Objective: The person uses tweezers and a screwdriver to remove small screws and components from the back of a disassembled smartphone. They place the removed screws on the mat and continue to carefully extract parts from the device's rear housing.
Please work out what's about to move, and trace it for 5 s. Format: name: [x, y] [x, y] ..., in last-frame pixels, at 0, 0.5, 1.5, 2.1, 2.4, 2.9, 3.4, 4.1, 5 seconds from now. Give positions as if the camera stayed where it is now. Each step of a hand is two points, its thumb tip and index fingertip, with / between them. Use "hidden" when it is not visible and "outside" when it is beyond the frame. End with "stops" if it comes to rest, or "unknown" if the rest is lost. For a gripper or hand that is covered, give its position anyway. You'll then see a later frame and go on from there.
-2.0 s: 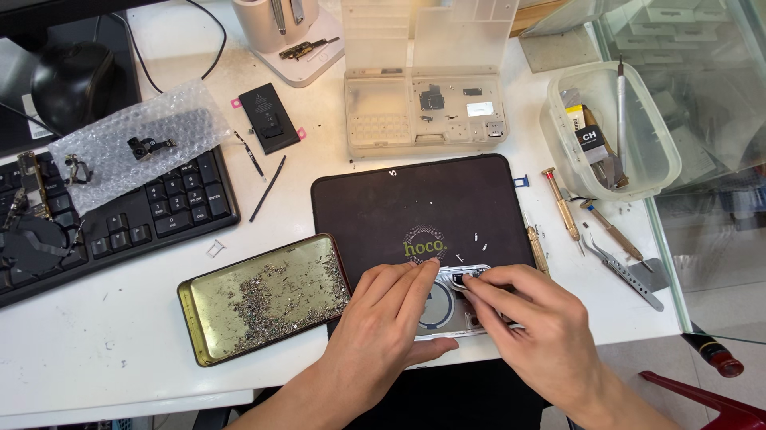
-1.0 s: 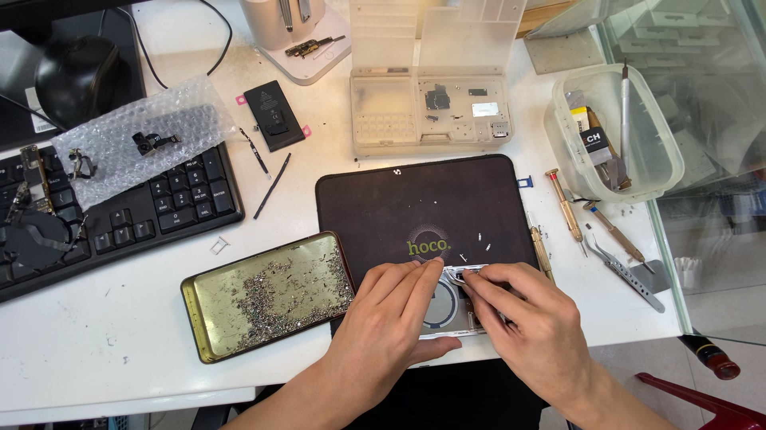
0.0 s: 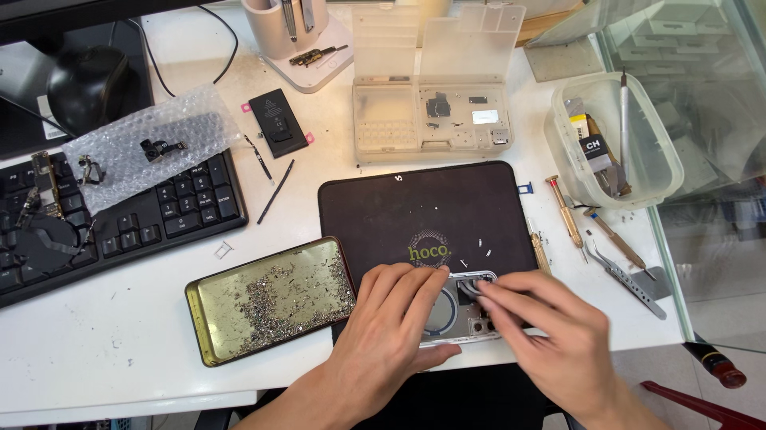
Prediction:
opened white smartphone housing: [433, 309] [435, 305] [433, 299] [441, 291] [442, 289] [442, 289] [442, 292] [442, 291] [434, 297]
curved metal tweezers: [509, 315] [523, 274] [505, 295] [528, 271] [522, 269] [517, 276] [516, 279] [521, 266] [509, 308]
left hand: [450, 353]/[439, 269] [451, 352]/[434, 269] [455, 342]/[426, 273] [458, 338]/[439, 258] [461, 337]/[432, 247] [461, 337]/[431, 248] [461, 340]/[433, 249] [459, 341]/[433, 250] [457, 344]/[440, 262]
right hand: [489, 305]/[487, 280] [487, 280]/[476, 252] [483, 299]/[478, 272] [510, 288]/[487, 253] [501, 289]/[478, 264] [501, 290]/[472, 267] [501, 291]/[472, 268] [494, 273]/[486, 250] [483, 295]/[476, 273]

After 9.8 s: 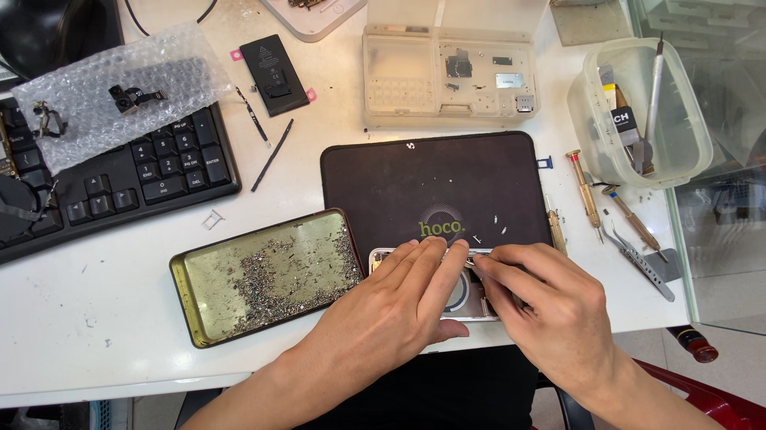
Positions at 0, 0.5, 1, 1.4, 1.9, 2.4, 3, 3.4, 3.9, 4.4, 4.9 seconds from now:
opened white smartphone housing: [445, 284] [442, 285] [438, 284] [431, 297] [436, 295] stops
curved metal tweezers: [518, 299] [514, 302] [567, 270] [522, 239] [506, 258] [552, 346] [542, 353] [539, 353] [529, 356] stops
tiny silver metal pin piece: hidden hidden [512, 243] [473, 231] [480, 288] [489, 358] [496, 382] stops
left hand: [464, 335]/[454, 244] [461, 335]/[455, 249] [452, 336]/[454, 253] [446, 345]/[450, 260] [463, 350]/[450, 262] [478, 368]/[476, 355] [481, 381]/[480, 376] [487, 377]/[486, 374] stops
right hand: [483, 276]/[482, 259] [482, 278]/[477, 257] [530, 256]/[532, 234] [486, 247]/[477, 228] [490, 269]/[480, 251] [490, 378]/[495, 356] [489, 389]/[507, 372] [491, 389]/[512, 374] [485, 388]/[509, 374] stops

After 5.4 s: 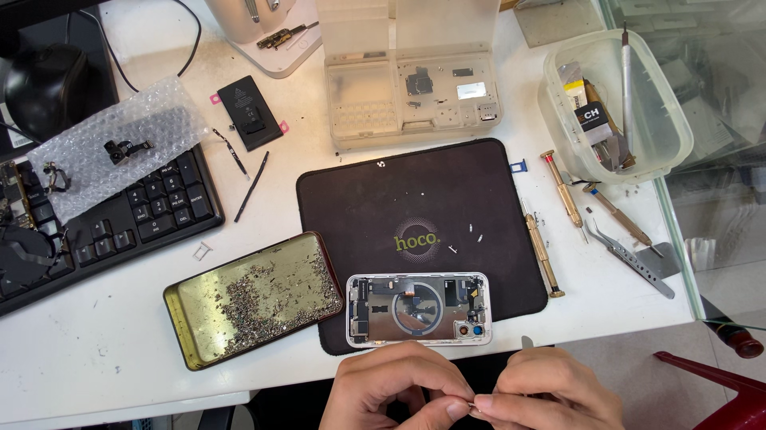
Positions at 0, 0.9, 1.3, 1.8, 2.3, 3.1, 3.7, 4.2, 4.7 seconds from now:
curved metal tweezers: [507, 376] [519, 382] [523, 384] [528, 281] [524, 273] [593, 270] stops
tiny silver metal pin piece: [472, 405] [465, 398] [472, 411] [487, 251] [475, 252] [475, 252] [472, 252] [472, 376] outside
left hand: [460, 397]/[462, 390] [459, 392]/[452, 386] [474, 408]/[459, 400] [427, 377]/[406, 281] [422, 353]/[409, 274] [425, 355]/[409, 278] [412, 366]/[397, 295] [471, 412]/[459, 381] outside
right hand: [473, 412]/[483, 395] [472, 396]/[472, 382] [473, 403]/[476, 390] [499, 263]/[500, 247] [500, 263]/[492, 241] [554, 255]/[556, 228] [480, 263]/[475, 250] [486, 371]/[486, 367] outside

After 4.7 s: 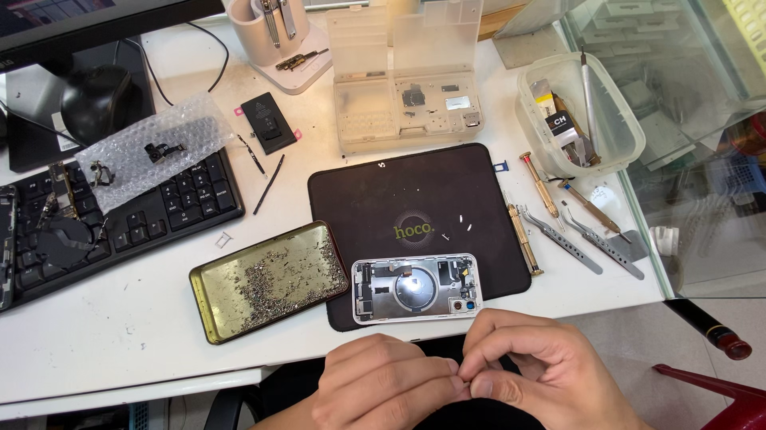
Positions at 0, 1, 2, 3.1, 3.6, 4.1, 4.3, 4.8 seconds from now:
tiny silver metal pin piece: [464, 383] [464, 361] [461, 366] [466, 374] [467, 378] [501, 264] [482, 245] hidden
left hand: [471, 390]/[458, 373] [466, 366]/[459, 352] [458, 358]/[453, 352] [462, 365]/[460, 354] [462, 368]/[461, 359] [426, 330]/[406, 239] [422, 324]/[406, 247] [425, 325]/[401, 250]
right hand: [473, 382]/[467, 378] [471, 359]/[468, 372] [469, 367]/[467, 369] [481, 362]/[465, 376] [483, 361]/[465, 378] [514, 268]/[514, 263] [493, 255]/[495, 248] [461, 243]/[464, 228]

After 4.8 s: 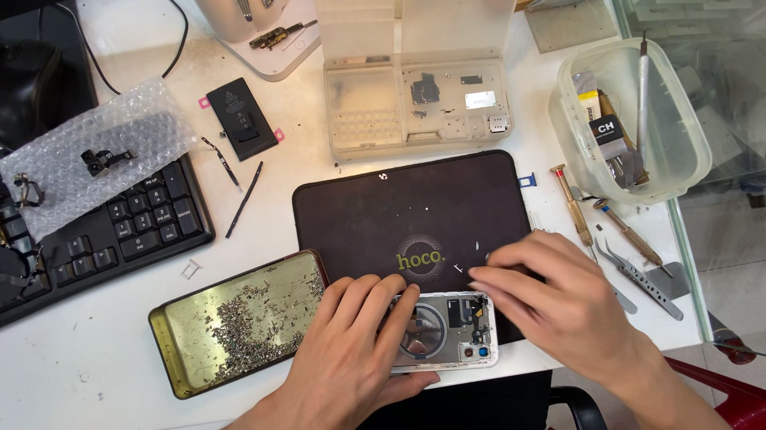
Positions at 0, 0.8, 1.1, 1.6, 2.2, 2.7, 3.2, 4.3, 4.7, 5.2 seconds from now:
tiny silver metal bracket: [458, 268] [475, 284] [464, 281] [451, 297] [450, 306] [452, 307] [446, 302] hidden hidden hidden
tiny silver metal pin piece: hidden hidden hidden hidden hidden hidden hidden [482, 276] [479, 277] [459, 295]
left hand: [433, 384]/[406, 293] [432, 385]/[415, 297] [430, 377]/[416, 299] [438, 373]/[423, 307] [440, 370]/[428, 308] [441, 372]/[429, 309] [435, 377]/[419, 296] [425, 385]/[432, 296] stops
right hand: [479, 291]/[484, 274] [486, 281]/[479, 269] [483, 284]/[472, 270] [470, 308]/[460, 282] [467, 315]/[452, 302] [472, 327]/[458, 303] [478, 318]/[449, 299] [497, 288]/[495, 271] [492, 287]/[485, 270] [472, 303]/[474, 293]

